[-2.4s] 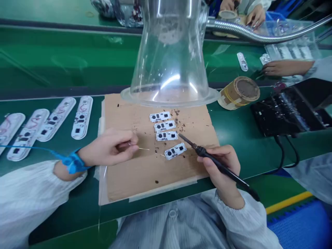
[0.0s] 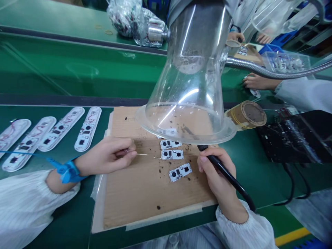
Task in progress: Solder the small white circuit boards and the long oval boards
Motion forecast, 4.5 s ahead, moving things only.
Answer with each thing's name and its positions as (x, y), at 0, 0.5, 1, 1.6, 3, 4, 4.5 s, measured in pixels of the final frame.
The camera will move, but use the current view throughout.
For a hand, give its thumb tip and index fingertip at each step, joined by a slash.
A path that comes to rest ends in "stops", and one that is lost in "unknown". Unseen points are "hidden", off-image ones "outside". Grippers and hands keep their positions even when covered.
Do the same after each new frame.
black soldering iron: hidden (210, 164) (203, 168) (203, 169) (200, 170) (198, 170) (212, 166)

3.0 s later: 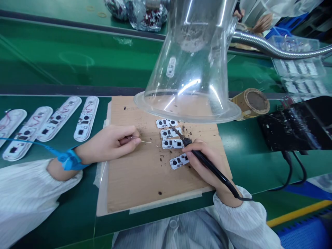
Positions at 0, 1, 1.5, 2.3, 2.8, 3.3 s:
black soldering iron: (201, 157) (200, 158) (214, 153) (212, 159) (209, 159) (213, 151)
thin solder wire: (144, 142) (144, 142) (142, 141) (139, 141) (135, 138) (139, 134)
left hand: (136, 138)/(131, 147) (139, 140)/(131, 147) (137, 139)/(130, 146) (132, 138)/(125, 147) (128, 134)/(123, 144) (132, 132)/(126, 141)
right hand: (188, 151)/(183, 152) (186, 151)/(181, 153) (202, 147)/(200, 145) (200, 153)/(201, 150) (197, 155)/(197, 152) (209, 143)/(203, 143)

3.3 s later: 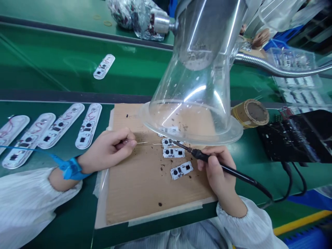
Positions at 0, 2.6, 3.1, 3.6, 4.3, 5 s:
black soldering iron: (214, 163) (216, 150) (221, 154) (223, 148) (221, 150) (197, 161)
thin solder wire: (140, 143) (45, 68) (129, 169) (133, 158) (137, 143) (127, 135)
long white oval board: (104, 66) (28, 53) (134, 143) (147, 145) stops
left hand: (134, 141)/(128, 150) (22, 52)/(13, 71) (132, 155)/(121, 156) (152, 162)/(151, 158) (130, 138)/(129, 144) (119, 129)/(112, 139)
right hand: (210, 155)/(204, 154) (206, 137)/(203, 146) (211, 141)/(205, 145) (216, 135)/(211, 140) (214, 136)/(210, 141) (186, 155)/(183, 154)

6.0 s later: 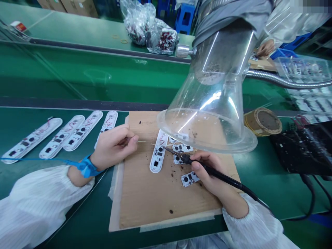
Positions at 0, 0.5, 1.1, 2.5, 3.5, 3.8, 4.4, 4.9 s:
black soldering iron: (205, 168) (204, 168) (200, 169) (202, 169) (205, 169) (205, 169) (222, 166) (227, 165)
thin solder wire: (142, 142) (140, 141) (141, 142) (144, 144) (145, 165) (147, 158) (148, 149) (147, 163)
left hand: (134, 136)/(130, 145) (133, 135)/(127, 145) (135, 136)/(129, 147) (138, 140)/(134, 150) (140, 155)/(127, 162) (144, 152)/(136, 160) (143, 145)/(141, 153) (145, 157)/(145, 165)
right hand: (190, 161)/(189, 161) (192, 159)/(189, 160) (185, 161)/(184, 160) (187, 162)/(186, 162) (189, 160)/(189, 161) (190, 161)/(190, 161) (211, 156)/(208, 155) (217, 152)/(214, 153)

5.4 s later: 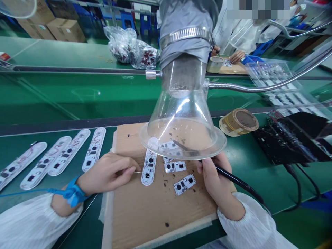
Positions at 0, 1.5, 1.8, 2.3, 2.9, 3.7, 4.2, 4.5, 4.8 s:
black soldering iron: (213, 166) (203, 171) stops
left hand: (133, 166)/(138, 172) (134, 166)/(133, 173) (133, 166)/(128, 175) (132, 165)/(125, 177) (132, 165)/(124, 176) (133, 164)/(125, 175) stops
right hand: (203, 156)/(201, 156) (187, 161)/(183, 162) stops

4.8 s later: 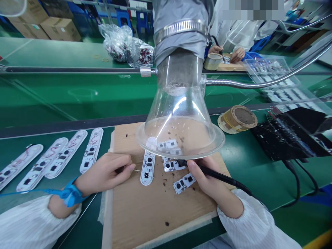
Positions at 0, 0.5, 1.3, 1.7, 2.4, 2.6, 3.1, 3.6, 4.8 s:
black soldering iron: (203, 169) (202, 170) (198, 169) (198, 169) (197, 168) (198, 168) (197, 168) (211, 167) (193, 171)
thin solder wire: (136, 170) (137, 169) (138, 169) (138, 169) (138, 168) (138, 168) (138, 168) (136, 166) (134, 156)
left hand: (133, 164)/(121, 174) (133, 163)/(122, 172) (134, 162)/(123, 172) (133, 162)/(122, 172) (134, 162)/(124, 171) (134, 162)/(123, 172) (133, 162)/(122, 171) (130, 161)/(123, 171) (126, 154)/(120, 164)
right hand: (187, 160)/(183, 162) (184, 161)/(182, 164) (181, 162)/(181, 165) (181, 162)/(180, 164) (181, 160)/(181, 163) (181, 160)/(180, 161) (180, 160)/(180, 162) (202, 156)/(198, 159) (182, 167)/(176, 162)

